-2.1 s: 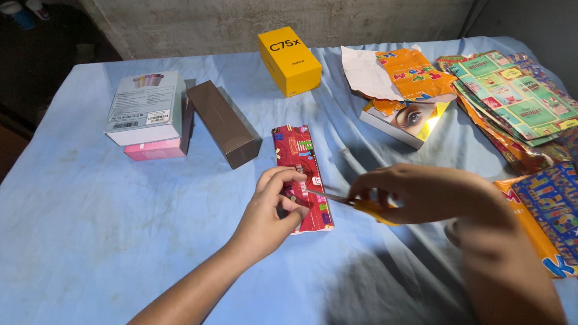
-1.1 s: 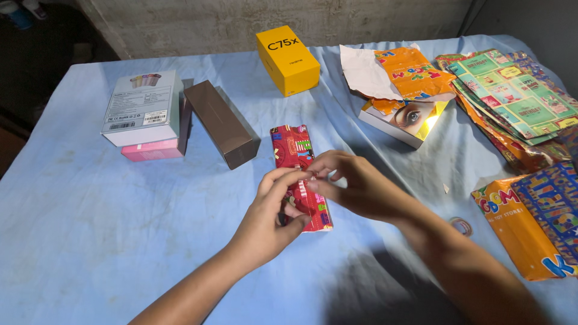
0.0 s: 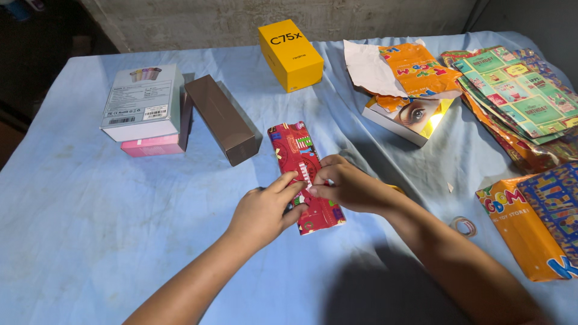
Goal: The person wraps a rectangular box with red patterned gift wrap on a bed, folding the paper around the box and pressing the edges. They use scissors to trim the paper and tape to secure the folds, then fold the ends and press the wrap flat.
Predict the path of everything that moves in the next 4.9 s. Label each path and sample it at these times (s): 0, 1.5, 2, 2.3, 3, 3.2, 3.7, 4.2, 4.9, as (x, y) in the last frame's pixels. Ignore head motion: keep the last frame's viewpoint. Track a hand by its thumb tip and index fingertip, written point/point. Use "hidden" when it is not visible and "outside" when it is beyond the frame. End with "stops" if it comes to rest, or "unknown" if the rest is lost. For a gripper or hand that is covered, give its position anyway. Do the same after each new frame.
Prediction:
box in red patterned gift wrap: (305, 178) (306, 179) (309, 176) (306, 172) (301, 160) stops
left hand: (304, 210)/(300, 186) (305, 210)/(301, 185) (299, 227)/(301, 190) (297, 218)/(299, 189) (298, 205)/(299, 198) (298, 203)/(299, 203) (300, 203)/(299, 198) (300, 206)/(300, 203) (300, 208)/(299, 186)
right hand: (314, 194)/(318, 192) (326, 200)/(346, 188) (340, 211)/(325, 189) (334, 213)/(324, 189) (327, 197)/(330, 193) (330, 201)/(331, 202) (326, 200)/(318, 193) (330, 206)/(324, 206) (317, 203)/(323, 190)

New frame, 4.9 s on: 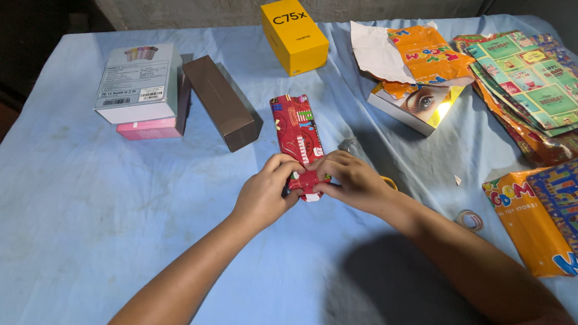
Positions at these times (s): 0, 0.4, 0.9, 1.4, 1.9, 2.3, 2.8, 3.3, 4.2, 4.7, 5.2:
yellow-handled scissors: (385, 182) (385, 182) (385, 182) (385, 182) (385, 182) (385, 182) (385, 182) (385, 182) (371, 173) (367, 204) (377, 190)
small clear tape roll with white core: hidden hidden hidden hidden (306, 208) (299, 205) (302, 210) (315, 215) (306, 208) (306, 207) hidden
left hand: (298, 197)/(298, 174) (300, 190)/(295, 181) (300, 190)/(296, 181) (292, 187)/(300, 167) (290, 199)/(311, 173) (313, 203)/(308, 189) (322, 208)/(317, 203) (316, 205)/(310, 200) (302, 199)/(304, 179) (304, 200)/(305, 179) (306, 203)/(310, 170)
right hand: (316, 191)/(322, 178) (323, 193)/(316, 193) (319, 194)/(315, 183) (331, 172)/(331, 168) (316, 204)/(311, 192) (321, 197)/(323, 191) (316, 211)/(312, 189) (314, 209)/(315, 183) (384, 177)/(384, 177) (383, 220)/(363, 199) (395, 192)/(378, 187)

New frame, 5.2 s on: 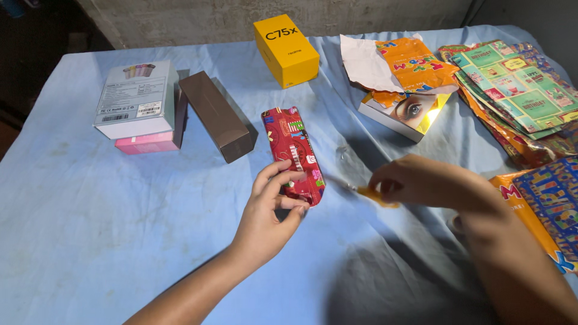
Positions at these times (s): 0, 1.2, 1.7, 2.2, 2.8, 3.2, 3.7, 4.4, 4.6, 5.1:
yellow-handled scissors: (368, 193) (369, 176) stops
left hand: (300, 209)/(302, 177) (296, 201)/(289, 172) (298, 199)/(293, 183) (298, 200)/(293, 187) (309, 210)/(292, 185) (297, 198)/(294, 182) (297, 199)/(292, 185) (300, 209)/(296, 189) (302, 197)/(295, 195) (299, 194)/(295, 192)
right hand: (387, 195)/(370, 191) (310, 205)/(312, 152) (314, 198)/(302, 167) (319, 208)/(305, 192) (323, 207)/(315, 189) (325, 205)/(318, 180) (316, 207)/(307, 191) (319, 193)/(327, 169) (318, 194)/(321, 178) (309, 193)/(318, 163)

